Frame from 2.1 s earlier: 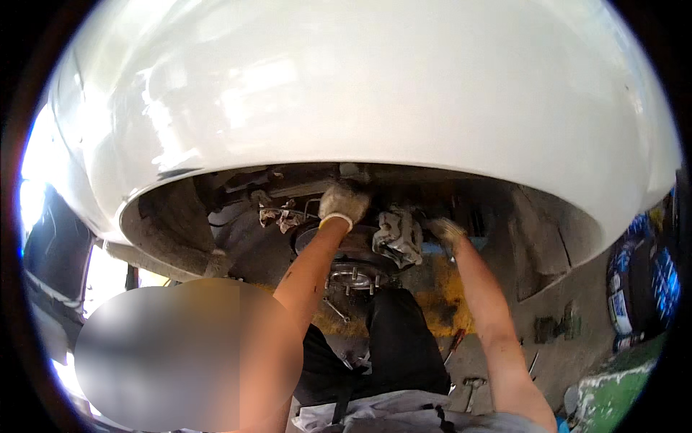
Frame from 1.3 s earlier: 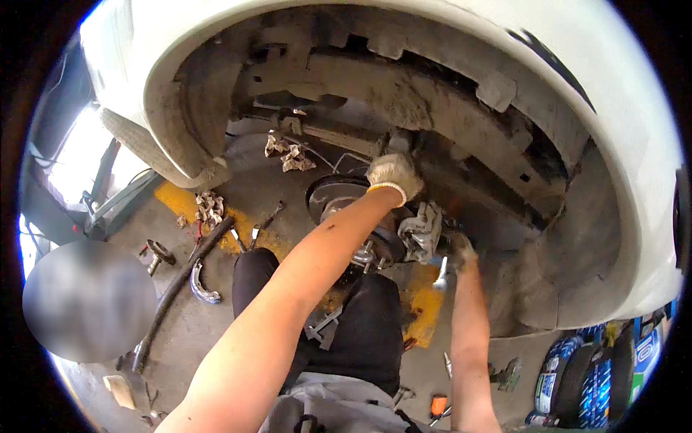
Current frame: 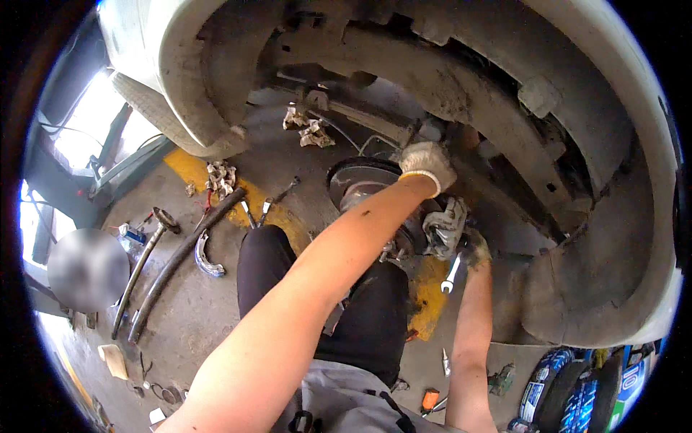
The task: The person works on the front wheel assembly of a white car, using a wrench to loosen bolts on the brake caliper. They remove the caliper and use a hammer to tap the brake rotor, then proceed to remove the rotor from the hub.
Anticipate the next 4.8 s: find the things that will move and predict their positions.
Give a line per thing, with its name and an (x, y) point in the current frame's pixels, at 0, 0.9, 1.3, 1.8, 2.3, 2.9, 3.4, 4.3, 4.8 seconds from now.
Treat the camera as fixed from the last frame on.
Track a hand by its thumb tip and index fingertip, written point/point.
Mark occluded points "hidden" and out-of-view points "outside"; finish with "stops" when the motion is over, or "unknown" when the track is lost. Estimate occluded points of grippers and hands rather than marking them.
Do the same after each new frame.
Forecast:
silver combination wrench: (454, 266) (444, 256) (450, 259) (439, 258) (438, 260) (439, 263) (438, 265) stops
right hand: (468, 231)/(462, 228) (459, 225)/(451, 219) (465, 230)/(457, 229) (458, 225)/(454, 220) (463, 223)/(453, 212) (465, 225)/(460, 205) stops

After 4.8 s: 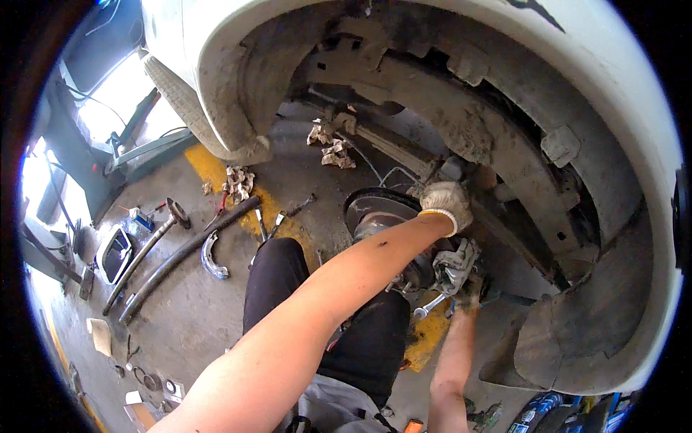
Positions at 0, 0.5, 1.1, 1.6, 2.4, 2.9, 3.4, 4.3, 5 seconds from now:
left hand: (465, 209)/(452, 206) (462, 206)/(451, 204) (463, 208)/(452, 203) (455, 204)/(446, 198) (422, 189)/(437, 174) (430, 190)/(437, 188) (428, 189)/(435, 180) (432, 192)/(437, 188) (434, 193)/(433, 186)
right hand: (475, 264)/(471, 245) (472, 266)/(469, 248) (475, 266)/(470, 254) (468, 252)/(460, 243) (462, 260)/(462, 253) (453, 272)/(450, 271) (435, 264)/(433, 262) (440, 267)/(439, 260) (441, 267)/(440, 259)

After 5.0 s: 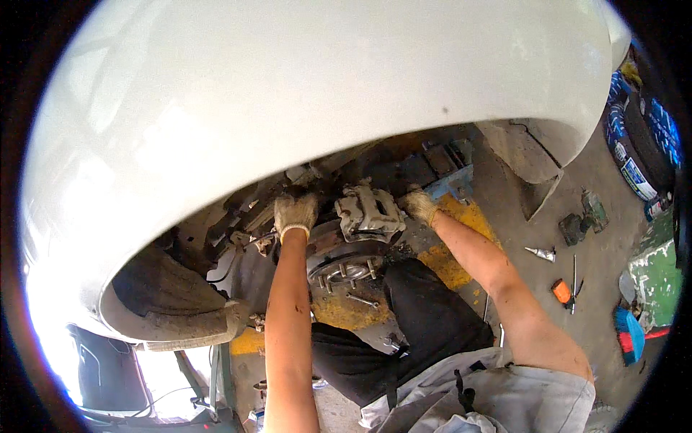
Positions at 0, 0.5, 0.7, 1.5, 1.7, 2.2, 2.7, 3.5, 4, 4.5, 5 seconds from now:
left hand: (311, 199)/(308, 193) (313, 201)/(311, 192) (323, 193)/(313, 192) (322, 183)/(317, 189) (325, 183)/(319, 187) (329, 185)/(323, 192) (326, 182)/(320, 191) (323, 185)/(321, 191) (323, 187)/(313, 197) (329, 191)/(320, 197) (339, 181)/(328, 169)
right hand: (403, 202)/(396, 199) (401, 187)/(398, 183) (412, 187)/(409, 184) (425, 168)/(413, 162) (423, 164)/(413, 164) (418, 171)/(413, 159) (422, 173)/(418, 166) (427, 177)/(423, 173) (407, 172)/(399, 170) (421, 179)/(414, 170) (449, 171)/(452, 145)

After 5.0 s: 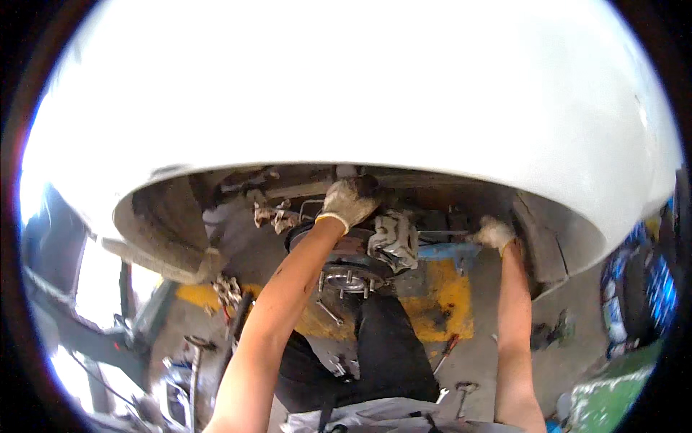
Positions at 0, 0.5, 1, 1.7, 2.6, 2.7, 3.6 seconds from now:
silver combination wrench: (449, 233) (442, 225) (435, 218) (433, 215) (442, 214) (445, 215) (450, 216)
ball-peen hammer: (462, 403) (462, 403) (462, 403) (456, 411) (484, 305) (472, 339) (481, 309)
left hand: (383, 198)/(377, 182) (379, 229)/(377, 206) (403, 230)/(393, 215) (398, 222)/(386, 215) (416, 222)/(410, 211) (410, 226)/(407, 217) (428, 217)/(423, 209)
right hand: (470, 238)/(482, 219) (447, 227)/(446, 216) (432, 245)/(427, 229) (446, 420)/(443, 425) (471, 317)/(465, 318) (471, 349)/(465, 348) (474, 332)/(468, 333)

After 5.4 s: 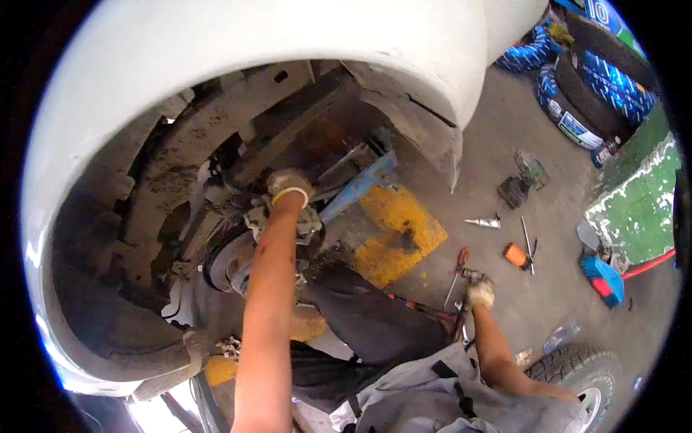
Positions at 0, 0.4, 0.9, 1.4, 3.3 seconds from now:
silver combination wrench: (333, 167) (338, 158) (343, 161) hidden (351, 155)
ball-peen hammer: (469, 294) (467, 303) (490, 320) (390, 201) (392, 183)
left hand: (308, 187)/(299, 185) (315, 184)/(299, 190) (314, 186)/(306, 186) (322, 181)/(316, 178) (324, 181)/(318, 180)
right hand: (469, 279)/(478, 279) (454, 323)/(467, 323) (491, 323)/(487, 330) (406, 201)/(396, 200) (385, 184)/(381, 180)

